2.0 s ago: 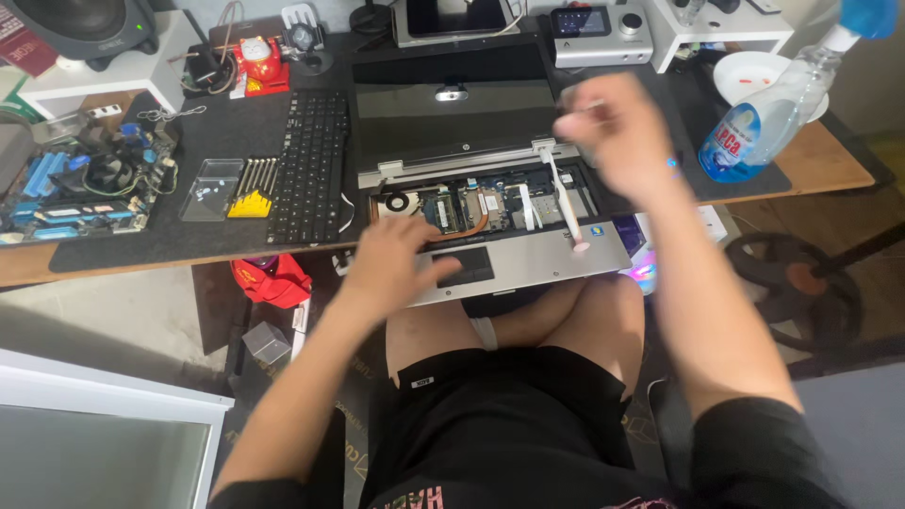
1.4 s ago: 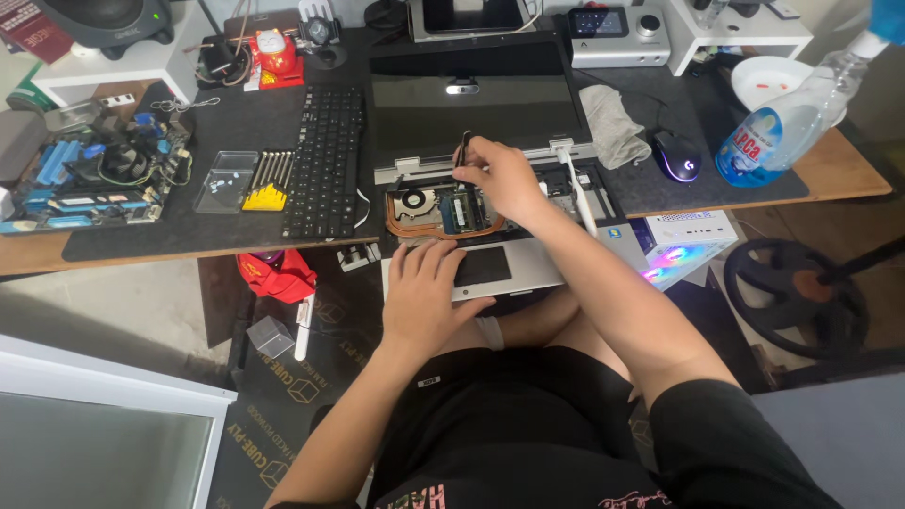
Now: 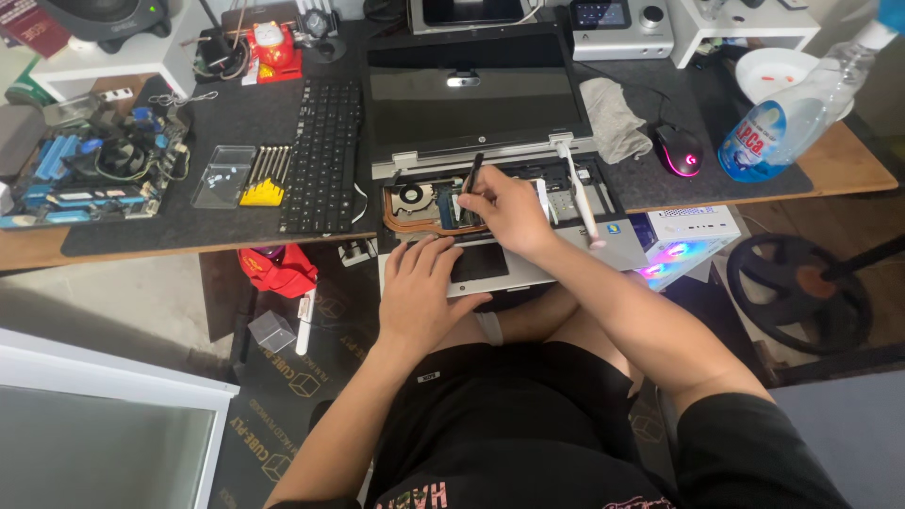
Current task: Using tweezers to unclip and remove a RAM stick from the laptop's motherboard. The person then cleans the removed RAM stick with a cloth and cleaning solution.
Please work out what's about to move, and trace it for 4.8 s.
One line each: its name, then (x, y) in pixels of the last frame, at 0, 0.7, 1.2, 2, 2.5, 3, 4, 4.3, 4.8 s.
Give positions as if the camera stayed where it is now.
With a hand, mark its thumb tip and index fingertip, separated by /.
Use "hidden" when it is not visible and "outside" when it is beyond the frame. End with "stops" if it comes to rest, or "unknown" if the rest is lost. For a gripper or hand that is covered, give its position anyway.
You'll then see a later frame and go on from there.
metal tweezers: (471, 178) (477, 176) (481, 171) (510, 203) (515, 196) (466, 160) (508, 164) (533, 186) (527, 197)
green RAM stick: (455, 209) (455, 209) (455, 209) (455, 209) (455, 209) (455, 209) (458, 203) (440, 199) (451, 277)
left hand: (490, 304)/(462, 258) (489, 305)/(462, 258) (490, 304)/(462, 260) (452, 212)/(443, 216) (455, 209)/(434, 209) (451, 212)/(436, 217) (452, 204)/(441, 207) (435, 198)/(430, 202) (441, 284)/(445, 296)
right hand: (463, 205)/(477, 203) (470, 201)/(485, 201) (473, 195)/(476, 197) (500, 214)/(504, 213) (508, 207)/(509, 205) (457, 177)/(464, 168) (499, 183)/(506, 172) (527, 194)/(540, 187) (495, 242)/(506, 210)

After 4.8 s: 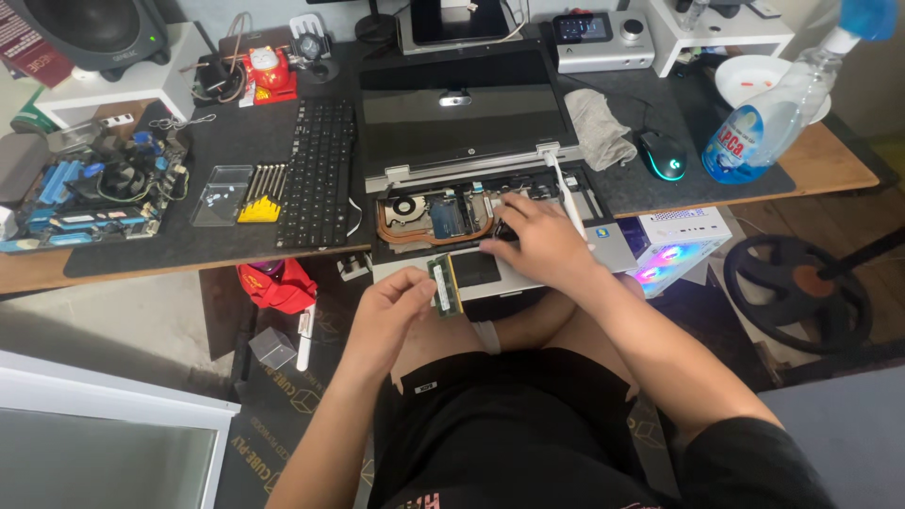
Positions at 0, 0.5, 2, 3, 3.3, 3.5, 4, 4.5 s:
green RAM stick: (444, 286) (440, 295) hidden (499, 311) hidden hidden hidden hidden
grey cloth: (598, 129) (598, 129) (503, 315) (535, 310) (499, 312) (498, 325) (478, 326) (498, 340)
left hand: (436, 292)/(440, 304) (431, 301)/(435, 312) (506, 346)/(485, 359) (479, 320)/(481, 353) (497, 333)/(490, 336) (501, 342)/(496, 348) (482, 335)/(479, 324) (483, 338)/(481, 335)
right hand: (488, 251)/(498, 219) (623, 145)/(637, 127) (500, 313)/(508, 326) (558, 272)/(548, 257) (508, 301)/(488, 279) (504, 317)/(495, 309) (474, 328)/(469, 312) (496, 313)/(516, 349)

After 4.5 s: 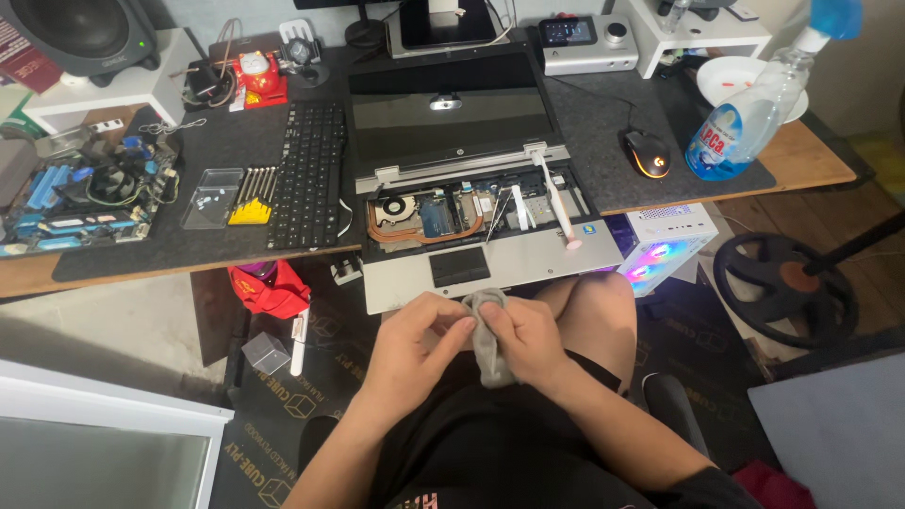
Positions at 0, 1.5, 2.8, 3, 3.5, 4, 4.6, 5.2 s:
green RAM stick: hidden (449, 313) (433, 297) (434, 296) (418, 248) (404, 263) (412, 266) (412, 266)
grey cloth: (489, 334) (493, 323) (625, 101) (586, 122) (600, 156) stops
spray bottle of blue cleaner: (752, 113) (752, 113) (752, 113) (752, 113) (752, 113) (752, 117) (751, 125) (580, 308)
left hand: (474, 330)/(472, 327) (429, 303)/(434, 322) (418, 293)/(422, 302) (419, 291)/(424, 299) (405, 274)/(397, 268) (392, 278)/(390, 264) (420, 320)/(390, 276) (419, 316)/(394, 285)
right hand: (487, 306)/(507, 342) (507, 287)/(493, 288) (623, 48)/(635, 14) (581, 111)/(615, 79) (702, 93)/(702, 85) (835, 17)/(873, 34) (802, 21)/(820, 26) (525, 249)/(519, 242)

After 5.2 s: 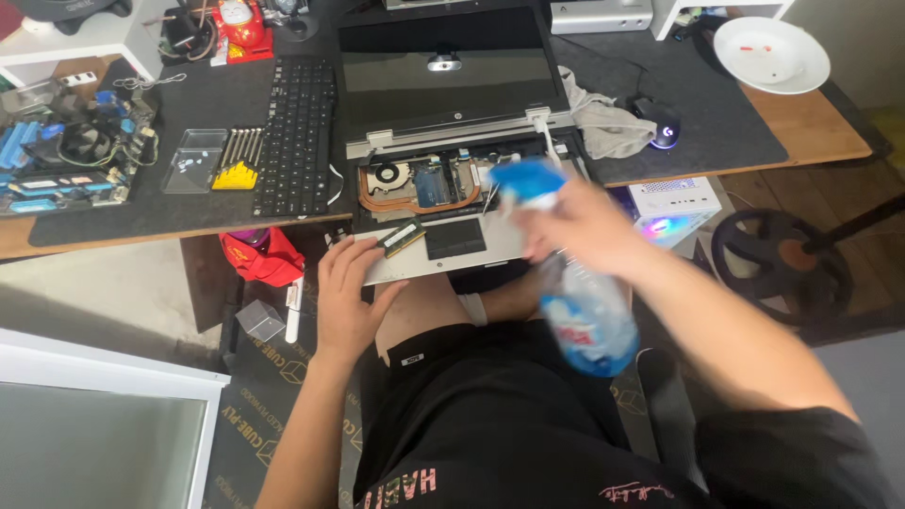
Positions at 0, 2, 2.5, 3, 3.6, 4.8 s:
spray bottle of blue cleaner: (575, 290) hidden (736, 95) stops
white and pink toothbrush: (550, 146) (550, 146) (550, 146) (549, 184) (423, 257) (424, 260)

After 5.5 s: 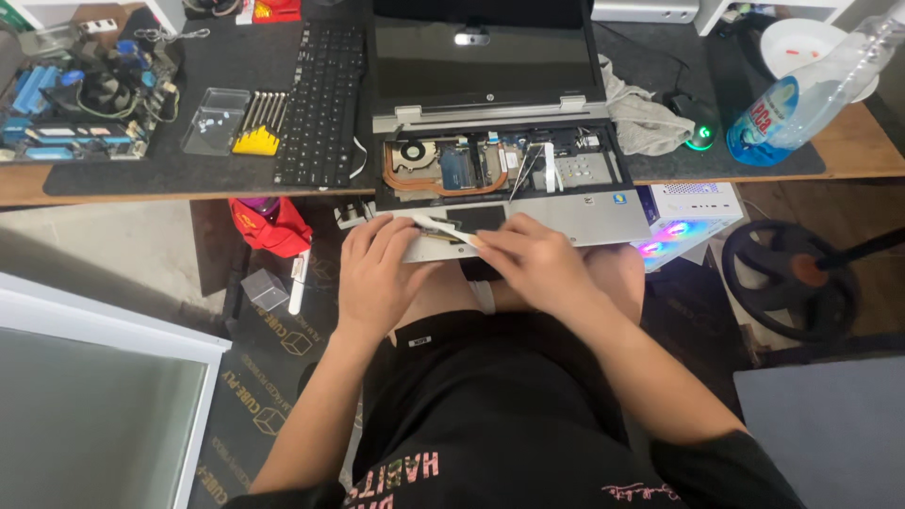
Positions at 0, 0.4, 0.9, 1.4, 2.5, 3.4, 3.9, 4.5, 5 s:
white and pink toothbrush: (470, 239) (486, 236) (494, 242) (482, 244) (473, 244) (474, 251) (471, 252) (472, 249) (479, 269)
left hand: (442, 270)/(418, 241) (467, 275)/(426, 234) (478, 255)/(427, 227) (426, 266)/(409, 217) (434, 262)/(415, 217) (439, 265)/(420, 217) stops
right hand: (487, 258)/(482, 247) (502, 254)/(497, 243) (507, 259)/(503, 248) (499, 264)/(493, 251) (487, 267)/(487, 259) (489, 276)/(487, 265) (489, 276)/(485, 264) (487, 274)/(484, 264) (493, 287)/(491, 275)

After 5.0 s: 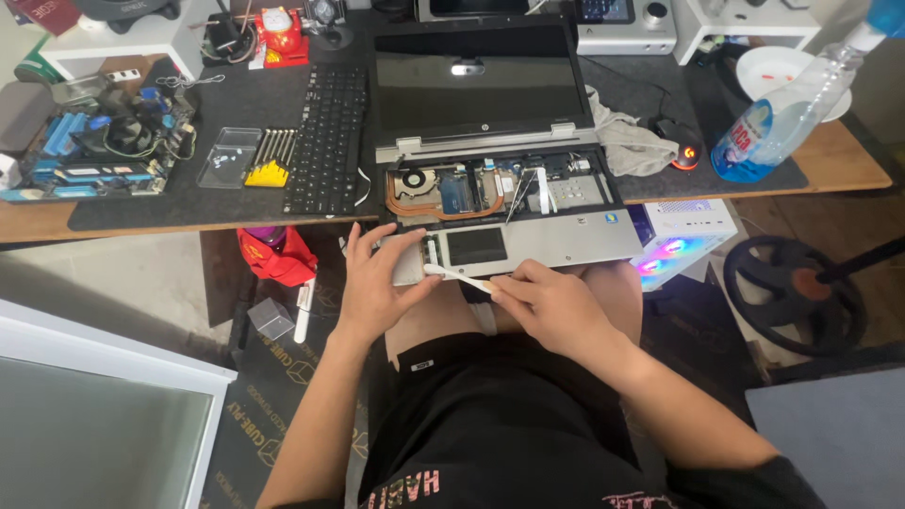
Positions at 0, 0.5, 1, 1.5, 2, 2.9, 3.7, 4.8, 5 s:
green RAM stick: (431, 253) (436, 256) (436, 255) (433, 250) (436, 255) (436, 252) (453, 251) stops
white and pink toothbrush: (481, 284) (471, 268) (483, 269) (480, 285) (473, 272) (480, 282) (485, 231) (500, 256) (502, 261)
left hand: (443, 287)/(424, 240) (443, 286)/(424, 240) (443, 287)/(425, 241) (443, 286)/(424, 241) (444, 287)/(423, 240) (444, 288)/(424, 241) (445, 287)/(425, 240) (473, 286)/(457, 261) (472, 285)/(458, 261)
right hand: (495, 303)/(493, 291) (484, 292)/(482, 281) (498, 294)/(495, 281) (492, 303)/(489, 292) (490, 292)/(490, 283) (497, 294)/(496, 285) (501, 244)/(497, 236) (514, 292)/(504, 282) (513, 296)/(504, 284)

